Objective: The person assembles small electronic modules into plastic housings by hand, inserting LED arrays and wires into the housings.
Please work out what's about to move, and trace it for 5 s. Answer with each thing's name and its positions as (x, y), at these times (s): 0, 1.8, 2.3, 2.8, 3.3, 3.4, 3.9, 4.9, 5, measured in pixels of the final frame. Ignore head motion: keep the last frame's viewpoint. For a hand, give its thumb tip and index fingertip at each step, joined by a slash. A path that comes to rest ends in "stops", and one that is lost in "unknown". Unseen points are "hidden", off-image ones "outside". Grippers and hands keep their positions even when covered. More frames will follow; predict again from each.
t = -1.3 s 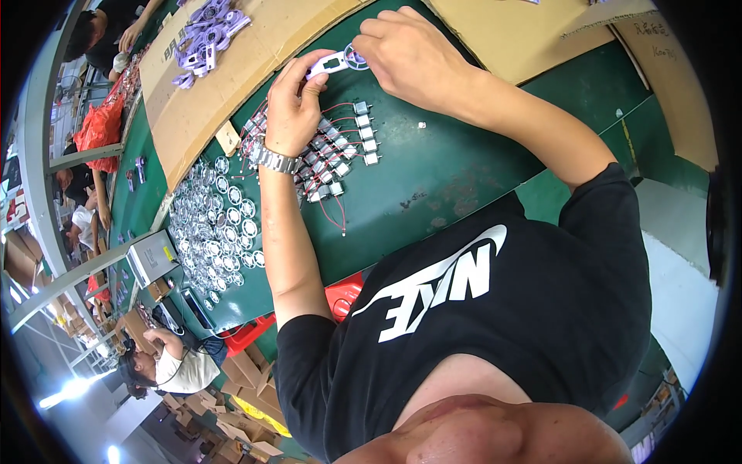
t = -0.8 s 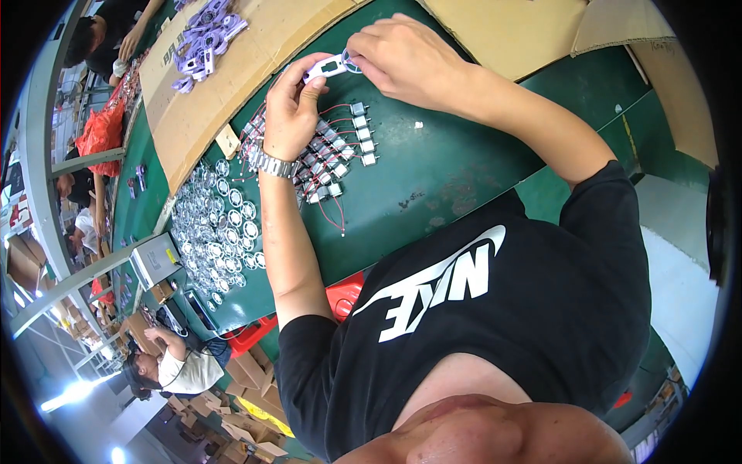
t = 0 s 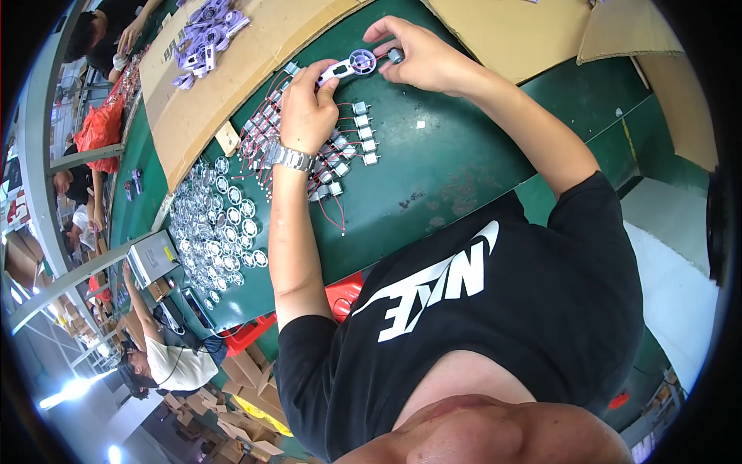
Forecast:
purple plastic fan housing: (349, 66) (355, 70) (353, 66) (369, 77) (359, 75) (355, 74) (292, 55) (208, 84) (208, 84)
small wired motor: (394, 56) (375, 61) (369, 57) (384, 69) (377, 67) (374, 66) (313, 45) hidden hidden
left hand: (333, 80)/(335, 65) (346, 86)/(343, 72) (338, 82)/(340, 67) (353, 92)/(356, 74) (343, 92)/(346, 74) (342, 91)/(345, 71) (279, 75)/(270, 54) outside outside
right hand: (376, 70)/(367, 35) (380, 67)/(371, 54) (373, 67)/(361, 45) (377, 71)/(366, 67) (370, 75)/(368, 69) (370, 62)/(364, 71) (349, 76)/(344, 69) (357, 127)/(348, 112) (356, 119)/(348, 111)

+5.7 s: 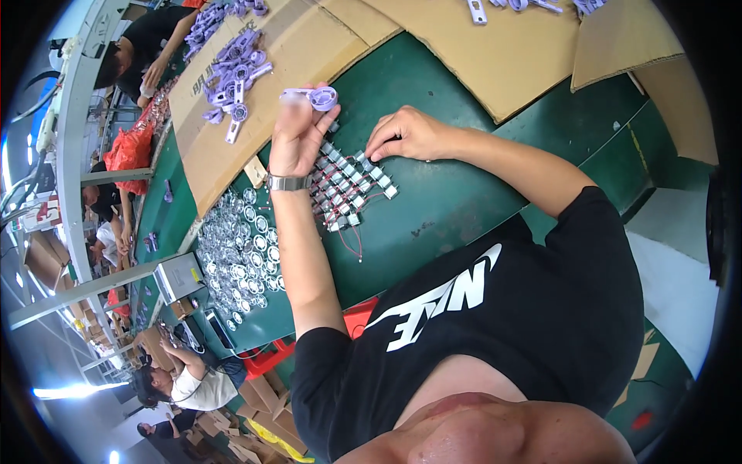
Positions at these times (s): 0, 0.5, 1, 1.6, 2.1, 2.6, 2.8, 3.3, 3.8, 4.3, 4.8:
purple plastic fan housing: (311, 97) (304, 103) (335, 105) (362, 110) (360, 110) (364, 111) (368, 114) (361, 112) stops
small wired motor: hidden (390, 143) (402, 134) hidden hidden hidden hidden hidden hidden hidden hidden
left hand: (303, 103)/(309, 87) (299, 110)/(303, 92) (334, 113)/(335, 90) (368, 119)/(367, 95) (370, 119)/(367, 99) (370, 119)/(368, 99) (375, 122)/(374, 102) (367, 120)/(365, 101) (365, 117)/(361, 100) (364, 115)/(359, 98) (371, 114)/(364, 98)
right hand: (380, 160)/(368, 154) (392, 158)/(382, 149) (375, 118)/(368, 113) (387, 116)/(385, 111) (384, 119)/(383, 107) (391, 131)/(396, 122) (391, 119)/(392, 116) (404, 124)/(399, 100) (384, 113)/(375, 93) stops

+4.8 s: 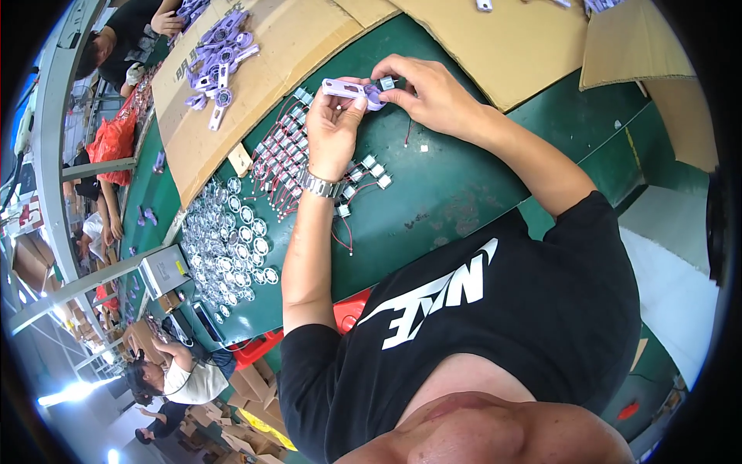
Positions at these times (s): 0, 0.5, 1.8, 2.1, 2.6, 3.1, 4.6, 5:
purple plastic fan housing: (356, 92) (364, 92) (353, 97) (360, 101) (358, 102) (252, 25) stops
small wired motor: (387, 84) (379, 88) (379, 96) (386, 98) (384, 98) hidden hidden hidden
left hand: (365, 100)/(359, 82) (371, 102)/(362, 83) (352, 105)/(346, 81) (355, 107)/(354, 97) (336, 114)/(335, 97) (285, 93)/(236, 85) (328, 90)/(335, 89) (326, 92)/(338, 94)
right hand: (384, 97)/(374, 75) (389, 93)/(378, 75) (381, 94)/(363, 95) (377, 98)/(367, 101) (377, 102)/(367, 101) (415, 102)/(390, 92) (387, 89)/(390, 87) (388, 101)/(379, 93)

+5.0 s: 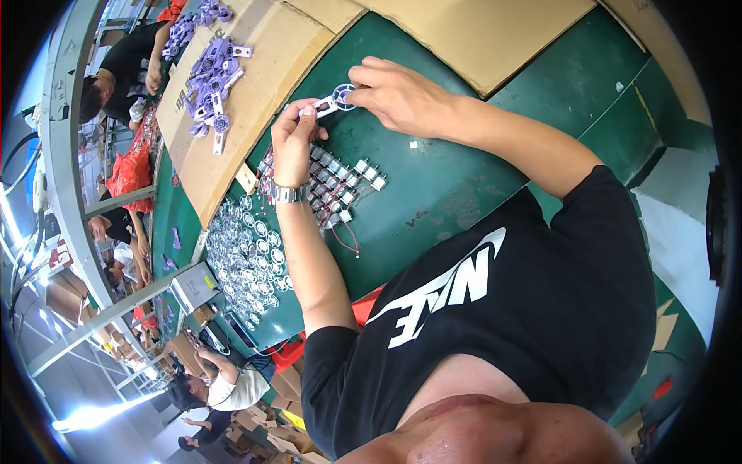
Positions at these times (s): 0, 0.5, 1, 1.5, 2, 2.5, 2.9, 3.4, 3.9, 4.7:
purple plastic fan housing: (330, 103) (339, 107) (338, 108) (345, 100) (346, 101) (346, 101) (344, 105) (347, 102) (361, 103) (324, 101)
small wired motor: hidden hidden hidden (374, 85) (380, 113) (385, 108) (362, 94) (360, 93) (375, 94) (341, 91)
left hand: (310, 105)/(323, 104) (320, 108)/(333, 106) (320, 109)/(334, 103) (323, 107)/(336, 104) (330, 107)/(338, 103) (335, 110)/(333, 102) (339, 112)/(325, 113) (333, 112)/(327, 113) (345, 113)/(336, 110) (297, 113)/(289, 108)
right hand: (369, 103)/(358, 98) (360, 101)/(362, 98) (353, 99)/(355, 93) (370, 95)/(359, 77) (373, 100)/(372, 81) (385, 119)/(382, 101) (379, 100)/(360, 88) (365, 97)/(356, 77) (369, 99)/(359, 98) (345, 96)/(339, 88)

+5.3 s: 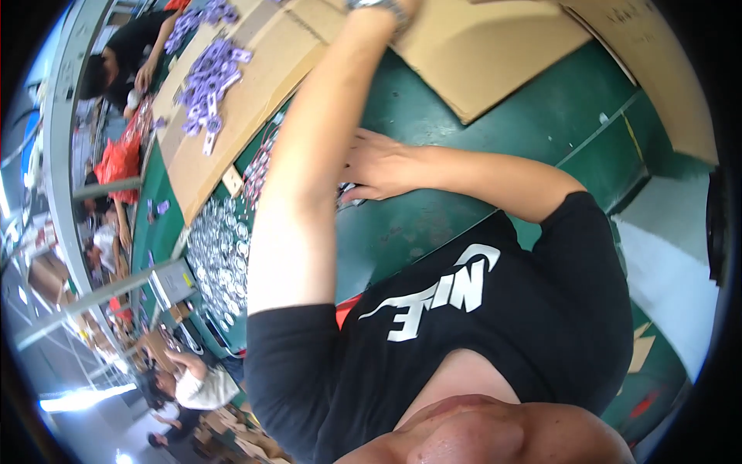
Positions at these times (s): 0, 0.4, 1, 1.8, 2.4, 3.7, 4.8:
purple plastic fan housing: hidden hidden (296, 111) (314, 117) (321, 122) stops
small wired motor: hidden hidden (350, 116) hidden hidden (354, 122) (336, 123)
left hand: outside outside (286, 115)/(292, 111) (303, 119)/(310, 118) (315, 122)/(321, 121) stops
right hand: (349, 198)/(332, 178) (339, 190)/(337, 184) (326, 117)/(330, 115) (350, 128)/(346, 123) (336, 124)/(335, 121) (350, 121)/(346, 114) (341, 123)/(338, 116)

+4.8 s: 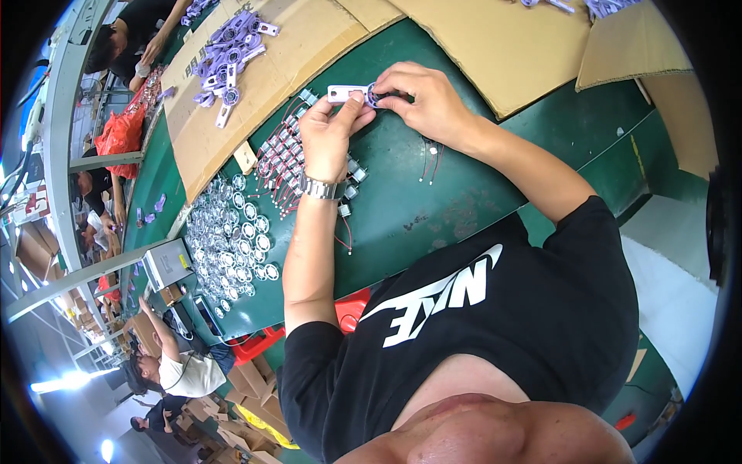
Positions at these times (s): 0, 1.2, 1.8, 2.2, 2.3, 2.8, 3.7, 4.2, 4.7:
purple plastic fan housing: (357, 95) (363, 93) (283, 95) (239, 101) stops
purple plastic fan housing: hidden hidden hidden hidden hidden hidden (332, 80) (334, 92) (357, 110)
bunch of purple fan housings: hidden hidden hidden hidden hidden outside (401, 44) stops
small wired motor: (427, 139) (427, 139) (423, 142) hidden hidden hidden hidden (409, 88) hidden
left hand: (357, 96)/(360, 93) (359, 97)/(360, 90) (311, 47)/(287, 37) outside outside outside (330, 84)/(337, 77) (337, 98)/(347, 94) (358, 117)/(362, 100)
right hand: (382, 98)/(381, 90) (376, 94)/(368, 86) (429, 147)/(420, 138) (395, 141)/(390, 135) (393, 141)/(387, 134) (387, 138)/(384, 132) (387, 92)/(380, 95) (384, 91)/(382, 82) (385, 94)/(380, 88)

